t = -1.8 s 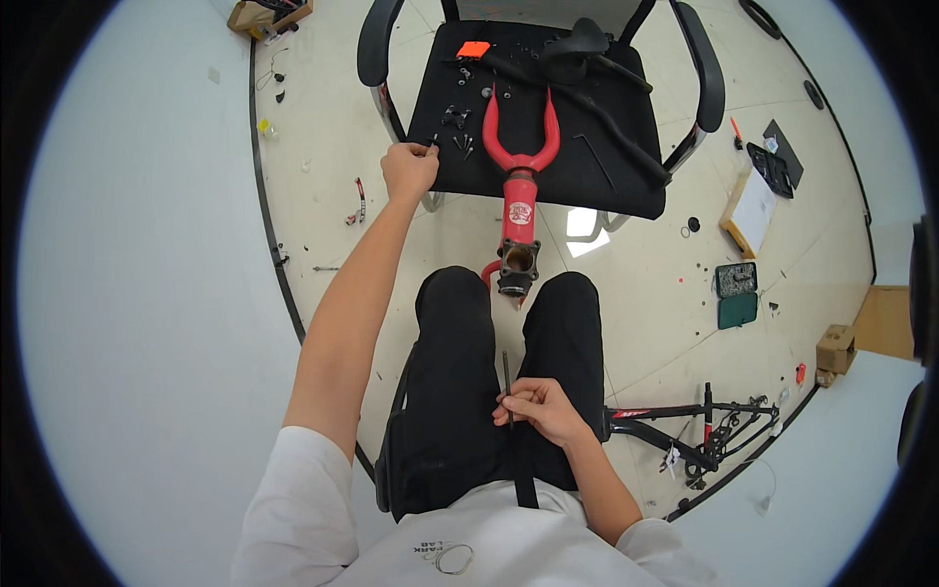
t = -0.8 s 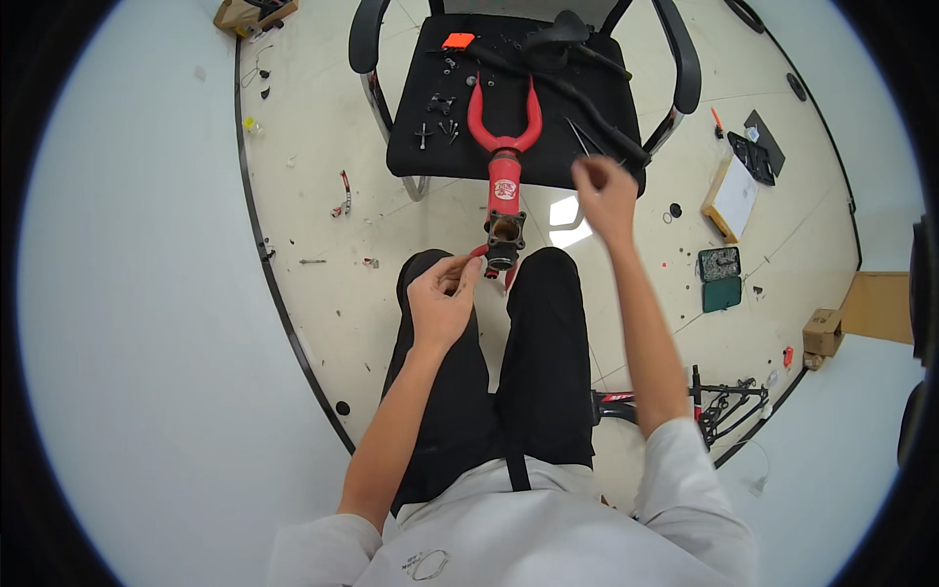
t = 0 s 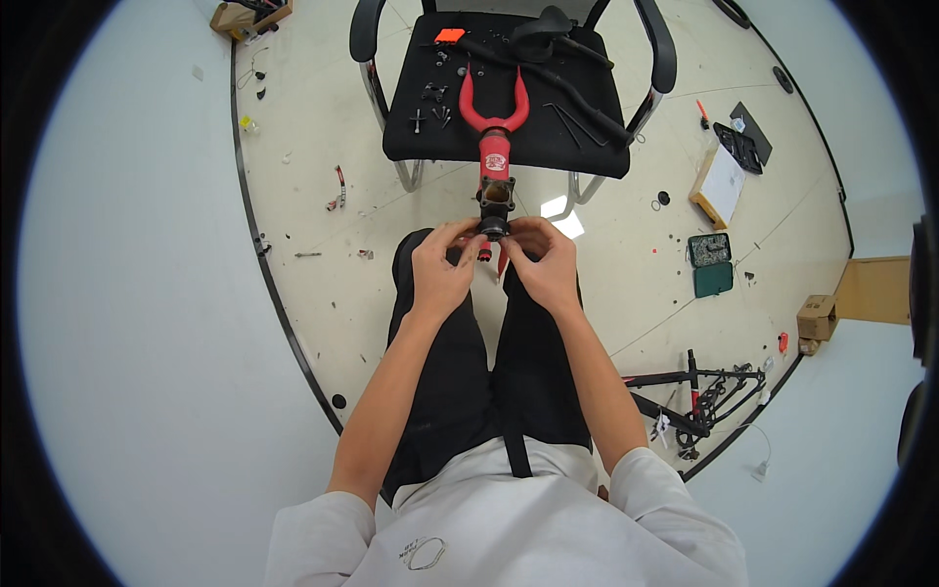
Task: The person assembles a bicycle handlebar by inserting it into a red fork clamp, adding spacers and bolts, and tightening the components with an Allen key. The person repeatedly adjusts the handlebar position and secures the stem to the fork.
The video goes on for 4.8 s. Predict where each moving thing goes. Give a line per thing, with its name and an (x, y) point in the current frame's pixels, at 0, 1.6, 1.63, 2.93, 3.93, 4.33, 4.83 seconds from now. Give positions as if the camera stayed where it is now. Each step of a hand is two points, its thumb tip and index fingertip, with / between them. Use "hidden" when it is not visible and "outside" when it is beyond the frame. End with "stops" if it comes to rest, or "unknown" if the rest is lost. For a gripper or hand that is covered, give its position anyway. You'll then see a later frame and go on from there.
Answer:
black handlebar stem: (494, 204) (498, 199) (497, 200) (492, 251) (421, 218) (434, 67) (438, 70)
left hand: (480, 238)/(477, 221) (488, 233)/(485, 192) (488, 232)/(485, 192) (485, 277)/(480, 249) (430, 234)/(412, 210) (434, 85)/(427, 58) (446, 75)/(435, 57)
right hand: (507, 241)/(511, 226) (501, 229)/(508, 191) (501, 228)/(508, 191) (502, 277)/(506, 243) (507, 288)/(508, 280) (523, 281)/(512, 275) (553, 260)/(524, 269)

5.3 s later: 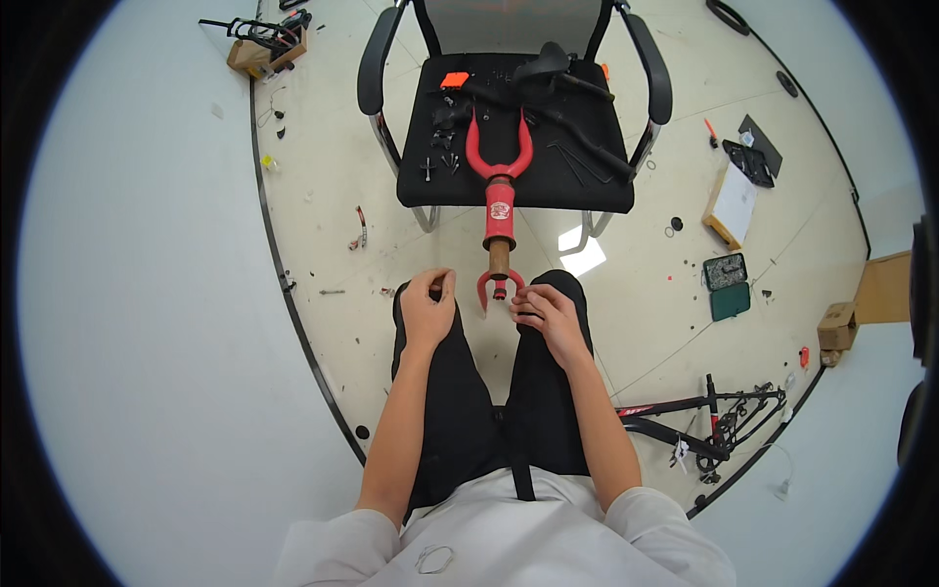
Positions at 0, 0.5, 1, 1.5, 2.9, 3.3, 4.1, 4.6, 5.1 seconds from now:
small red bicycle frame: (500, 211) (500, 211) (498, 216) (499, 237) (498, 299) (497, 319) stops
left hand: (452, 276)/(447, 272) (482, 274)/(470, 234) (489, 272)/(486, 240) (484, 273)/(482, 263) (480, 340)/(479, 334) (486, 358)/(478, 341) (487, 349)/(480, 334) (505, 331)/(484, 309) (508, 336)/(481, 309)
right hand: (531, 292)/(520, 294) (508, 277)/(522, 245) (505, 269)/(511, 237) (514, 272)/(514, 261) (513, 342)/(513, 333) (511, 362)/(511, 353) (510, 352)/(513, 342) (508, 361)/(508, 351) (493, 383)/(490, 362)

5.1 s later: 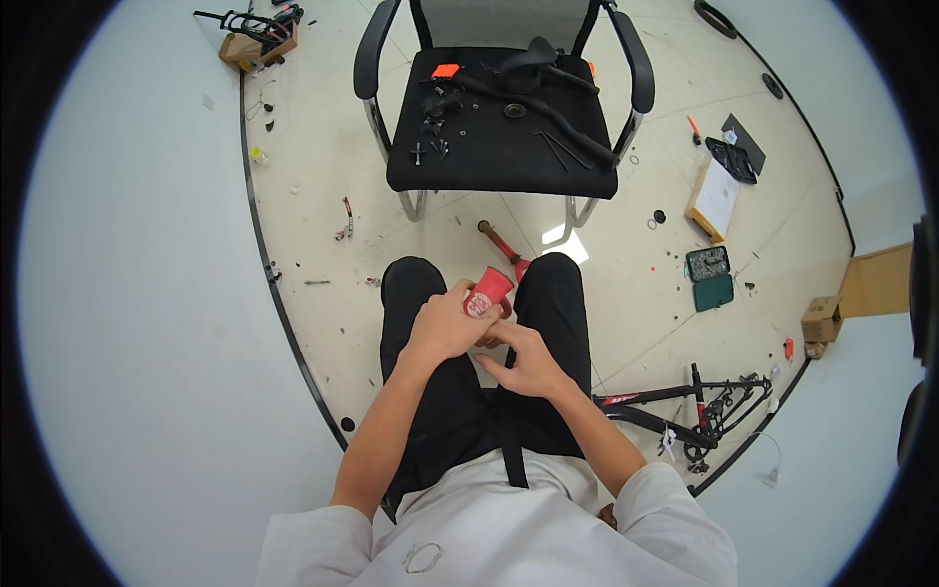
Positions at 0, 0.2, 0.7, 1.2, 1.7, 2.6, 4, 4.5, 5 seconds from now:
red bicycle fork: (518, 263) (518, 263) (518, 263) (518, 263) (518, 263) (553, 289) (534, 137) stops
small red bicycle frame: (487, 295) (476, 292) (436, 273) (388, 224) (392, 179) (382, 182) stops
left hand: (496, 313)/(469, 288) (480, 314)/(458, 292) (440, 294)/(420, 279) (390, 245)/(374, 234) (388, 200)/(376, 201) (353, 399)/(347, 407) unknown
right hand: (482, 359)/(478, 338) (495, 349)/(495, 334) (490, 341)/(492, 332) (506, 325)/(503, 323) (515, 326)/(513, 322) (505, 282)/(515, 264) (524, 147)/(531, 127) (536, 155)/(549, 135) (509, 141)/(525, 119)

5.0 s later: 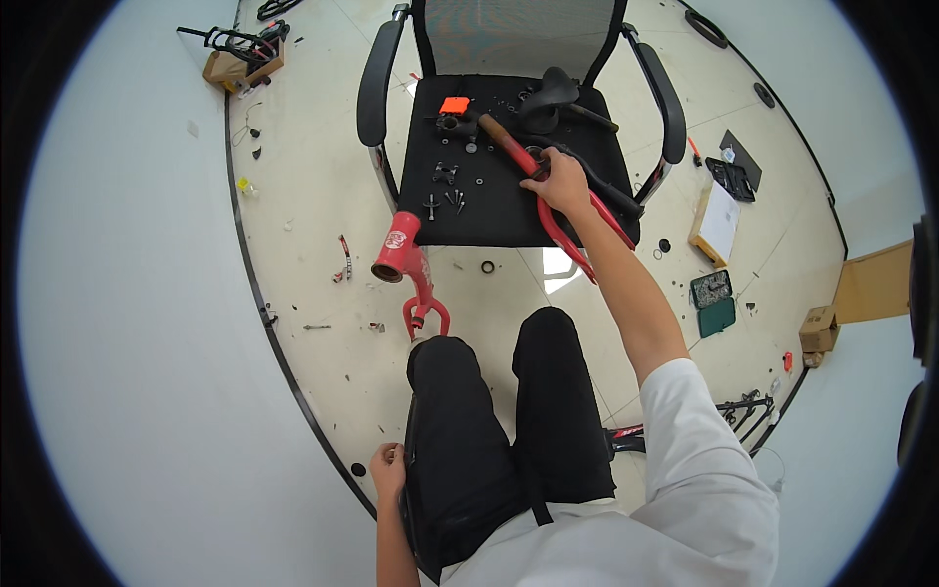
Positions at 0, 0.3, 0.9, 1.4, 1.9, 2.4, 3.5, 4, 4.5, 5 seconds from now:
red bicycle fork: (543, 179) (542, 178) (549, 172) (610, 254) (645, 285) (617, 310) (552, 311) (534, 298) (542, 274) (519, 243)
small red bicycle frame: (398, 247) (398, 247) (398, 247) (404, 230) (462, 286) (487, 327) (488, 331) (489, 326) (519, 319) (524, 289)
left hand: (399, 445)/(400, 446) (403, 438)/(404, 439) (400, 435)/(402, 436) (419, 231)/(386, 226) (456, 312)/(434, 289) (472, 343)/(464, 314) (478, 347)/(465, 317) (489, 342)/(463, 318) (533, 329)/(498, 325) (540, 299)/(506, 292)
right hand: (525, 185)/(542, 160) (521, 184)/(539, 167) (532, 173)/(539, 163) (592, 255)/(588, 225) (628, 294)/(622, 266) (608, 313)/(595, 294) (518, 342)/(489, 298) (520, 281)/(531, 280) (519, 264)/(537, 277) (502, 244)/(509, 249)

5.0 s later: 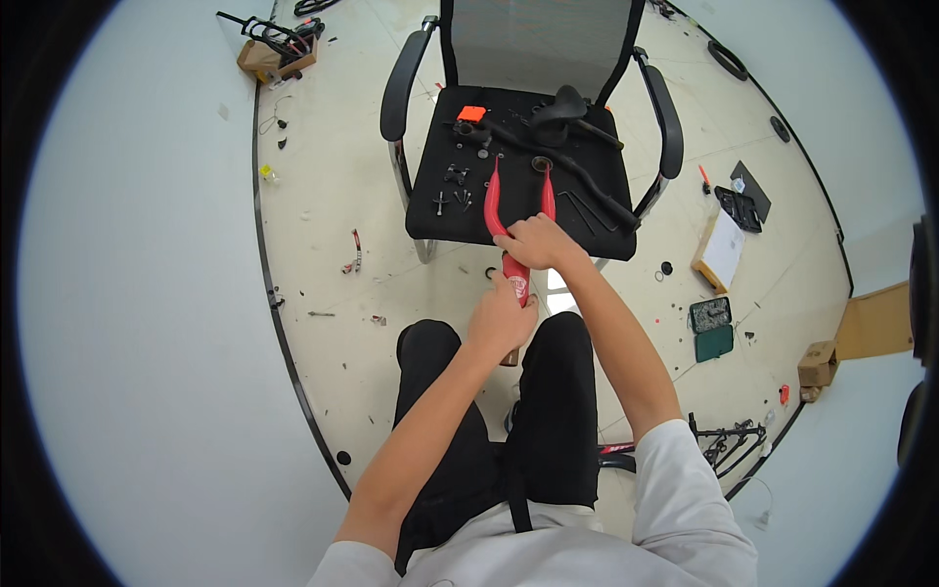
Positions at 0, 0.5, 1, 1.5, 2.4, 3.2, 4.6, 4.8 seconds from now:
red bicycle fork: (516, 242) (530, 218) (537, 216) stops
small red bicycle frame: (516, 283) (531, 257) stops
black handlebar stem: (471, 134) (471, 134) (464, 135) (567, 306) (539, 336) (543, 313) (525, 289) (530, 288)
left hand: (532, 298)/(501, 289) (534, 272)/(521, 268) (519, 292)/(532, 301) (508, 304)/(525, 303) (519, 353)/(513, 323) (525, 330)/(521, 312) (505, 300)/(507, 295) (537, 312)/(530, 284)
right hand: (502, 245)/(509, 250) (516, 201)/(527, 206) (471, 148)/(478, 134) (564, 322)/(579, 286) (542, 351)/(548, 319) (556, 327)/(561, 304) (506, 337)/(502, 316) (508, 328)/(496, 310)

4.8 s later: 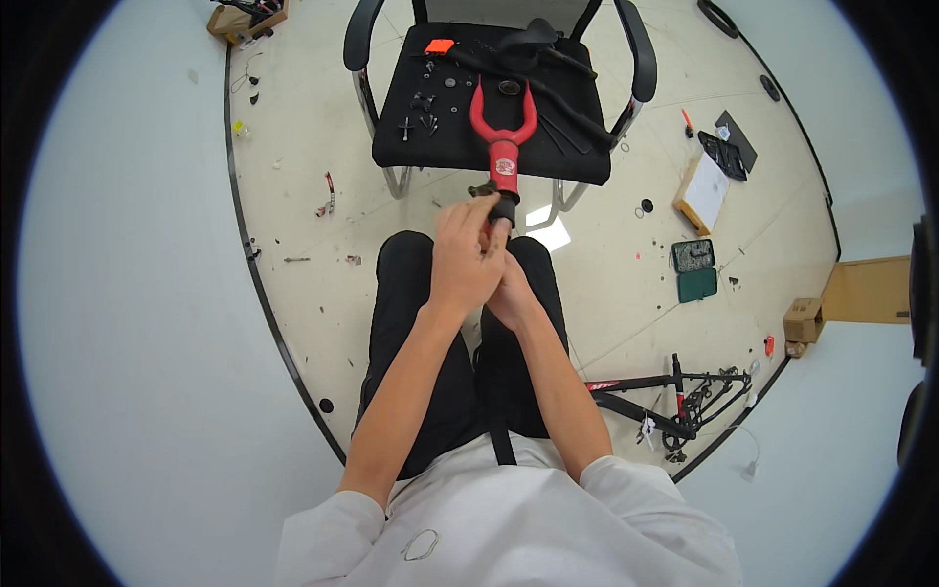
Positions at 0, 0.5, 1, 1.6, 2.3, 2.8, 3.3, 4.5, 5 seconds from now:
black stem faceplate: (423, 101) (423, 101) (423, 101) (423, 101) (423, 101) (463, 96) (512, 192) (555, 125) hidden
left hand: (504, 225)/(497, 198) (515, 223)/(522, 197) (460, 219)/(458, 207) (465, 215)/(462, 204) (464, 216)/(463, 209) (465, 216)/(467, 212) (496, 217)/(496, 196) (461, 198)/(463, 196) (463, 194)/(465, 193)
right hand: (477, 247)/(465, 231) (540, 252)/(525, 250) (559, 157)/(557, 154) (530, 95)/(532, 88) (472, 89)/(475, 72) (472, 113)/(477, 96) (517, 210)/(511, 178) (560, 147)/(561, 142) (513, 106)/(513, 93)

